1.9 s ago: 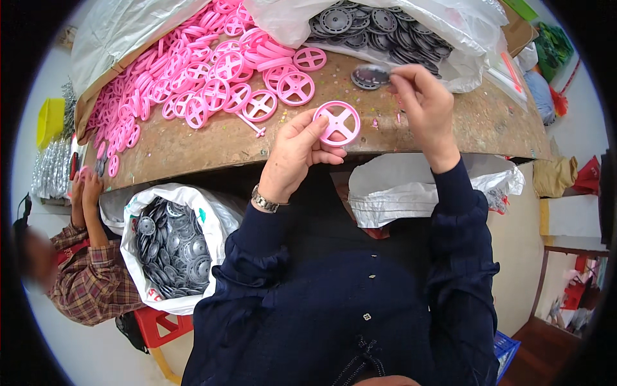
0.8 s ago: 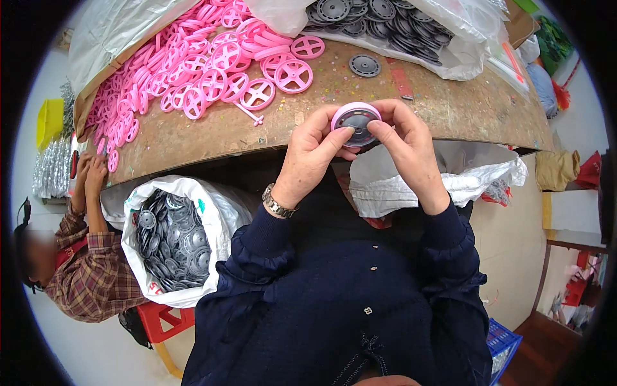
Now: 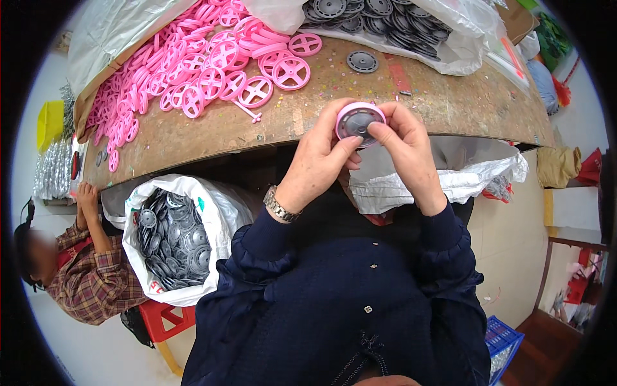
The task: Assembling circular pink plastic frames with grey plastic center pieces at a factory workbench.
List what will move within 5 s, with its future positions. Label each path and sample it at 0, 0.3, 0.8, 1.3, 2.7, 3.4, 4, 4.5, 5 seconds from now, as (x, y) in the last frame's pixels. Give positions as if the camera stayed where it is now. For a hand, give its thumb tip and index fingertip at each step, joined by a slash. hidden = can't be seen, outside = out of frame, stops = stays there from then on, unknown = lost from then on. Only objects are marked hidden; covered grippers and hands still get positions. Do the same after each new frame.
pink plastic wheel frame: (361, 124) (361, 123) (399, 134) hidden hidden hidden hidden hidden hidden
grey plastic center disc: (361, 125) (361, 125) (399, 138) hidden hidden hidden hidden hidden hidden
pink plastic wheel frame: (290, 72) (290, 72) (290, 72) (294, 73) (344, 104) (358, 123) (356, 117) (368, 133) (430, 165)
grey plastic center disc: (362, 62) (362, 62) (362, 62) (362, 62) (347, 106) (357, 127) (356, 119) (368, 136) hidden
left hand: (358, 139)/(353, 103) (355, 141)/(350, 101) (361, 136)/(349, 89) (313, 89)/(296, 59) (333, 102)/(345, 96) (345, 119)/(352, 108) (348, 129)/(347, 96) (359, 148)/(361, 110) (289, 85)/(285, 74)
right hand: (371, 123)/(369, 116) (369, 133)/(371, 112) (406, 142)/(407, 128) (427, 153)/(427, 141) (366, 92)/(369, 93) (366, 118)/(362, 110) (362, 124)/(361, 111) (366, 140)/(365, 124) (434, 170)/(438, 157)

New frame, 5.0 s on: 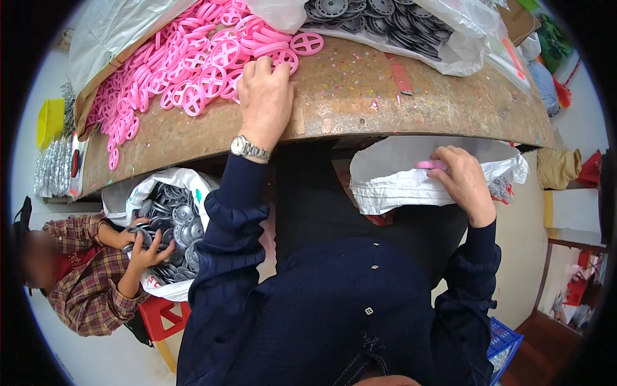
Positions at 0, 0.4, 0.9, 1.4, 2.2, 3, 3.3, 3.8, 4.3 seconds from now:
pink plastic wheel frame: (281, 62) (315, 78) (350, 102) (335, 94) (338, 94) (358, 108) (363, 115) (370, 117) (371, 121)
grey plastic center disc: hidden hidden hidden hidden (405, 48) (358, 111) (363, 120) (369, 119) (370, 123)
left hand: (291, 84)/(287, 72) (306, 91)/(306, 86) (345, 123)/(350, 107) (328, 97)/(332, 88) (332, 98)/(335, 88) (349, 114)/(352, 99) (353, 120)/(357, 105) (363, 129)/(363, 101) (367, 136)/(360, 98)
right hand: (435, 170)/(439, 157) (417, 148)/(416, 137) (362, 93)/(359, 88) (411, 48)/(411, 41) (420, 49)/(420, 48) (376, 107)/(377, 97) (377, 118)/(373, 106) (378, 116)/(376, 109) (378, 129)/(376, 112)

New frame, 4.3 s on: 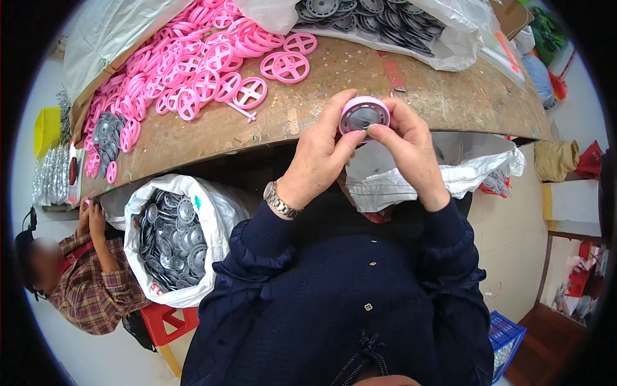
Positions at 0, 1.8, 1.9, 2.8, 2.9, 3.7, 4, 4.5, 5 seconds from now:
pink plastic wheel frame: (291, 67) (335, 97) (335, 98) (356, 111) (357, 112) (359, 121) (365, 118) (370, 130) (436, 147)
grey plastic center disc: hidden (415, 30) (412, 32) (356, 115) (357, 116) (360, 125) (365, 121) (370, 133) (432, 151)
left hand: (361, 134)/(353, 97) (347, 117)/(321, 68) (347, 117)/(321, 68) (327, 93)/(367, 104) (327, 94)/(366, 104) (350, 112)/(355, 111) (362, 134)/(360, 102) (361, 144)/(363, 105) (268, 98)/(256, 87)
right hand: (372, 127)/(370, 110) (420, 29)/(425, 27) (419, 31)/(423, 29) (369, 112)/(372, 100) (366, 118)/(367, 104) (368, 123)/(367, 118) (374, 117)/(372, 112) (371, 138)/(373, 125) (440, 154)/(445, 143)

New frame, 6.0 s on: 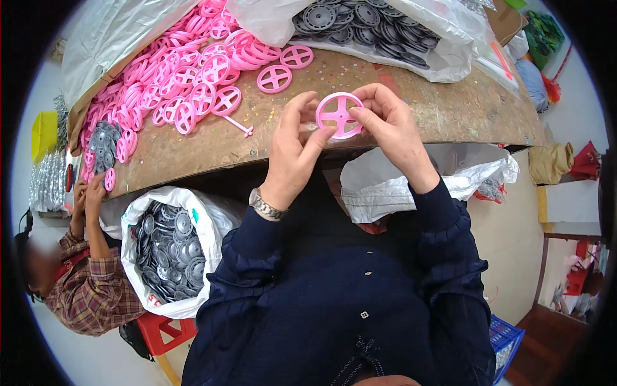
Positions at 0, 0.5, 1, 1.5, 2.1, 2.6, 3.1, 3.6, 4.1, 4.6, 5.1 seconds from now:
pink plastic wheel frame: (340, 116) (328, 109) (328, 110) (331, 108) (354, 117) (361, 131) (362, 130) (374, 136) (430, 178) hidden hidden
grey plastic center disc: hidden hidden hidden (397, 72) (356, 118) (361, 134) (361, 131) (373, 137) hidden hidden hidden
pink plastic wheel frame: (274, 79) (274, 79) (274, 79) (274, 79) (274, 79) (274, 79) (274, 79) (274, 79) (276, 76) (296, 82) (328, 108)
grey plastic center disc: hidden hidden hidden (397, 97) (397, 97) (397, 97) (397, 97) (397, 97) (397, 97) (399, 97) (400, 84)
left hand: (330, 128)/(319, 103) (316, 108)/(320, 101) (318, 110)/(322, 103) (322, 106)/(326, 103) (350, 122)/(350, 110) (352, 131)/(356, 121) (359, 144)/(353, 110) (366, 150)/(363, 115) (296, 85)/(272, 67) (303, 82)/(292, 69) (300, 95)/(330, 99)
right hand: (352, 110)/(351, 100) (412, 60)/(418, 57) (408, 52)/(416, 54) (412, 59)/(410, 61) (370, 100)/(370, 97) (370, 128)/(365, 118) (369, 129)/(365, 116) (381, 145)/(379, 118) (443, 170)/(443, 157) (409, 111)/(407, 91) (412, 84)/(413, 78)

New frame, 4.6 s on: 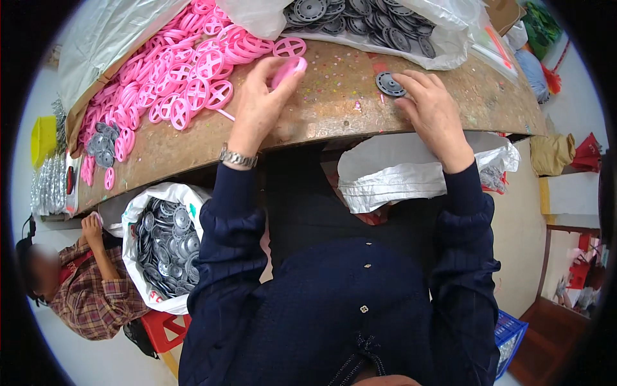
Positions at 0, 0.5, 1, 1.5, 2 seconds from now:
pink plastic wheel frame: (287, 73) (319, 97) (344, 104) (346, 112) (348, 110)
grey plastic center disc: (391, 84) (392, 70) (362, 92) (346, 104) (349, 113)
left hand: (294, 73)/(283, 61) (290, 85)/(321, 88) (345, 121)/(339, 94) (335, 110)/(339, 100) (334, 114)/(341, 103)
right hand: (403, 99)/(401, 78) (406, 70)/(406, 65) (382, 83)/(374, 87) (365, 105)/(368, 108) (367, 109)/(366, 100)

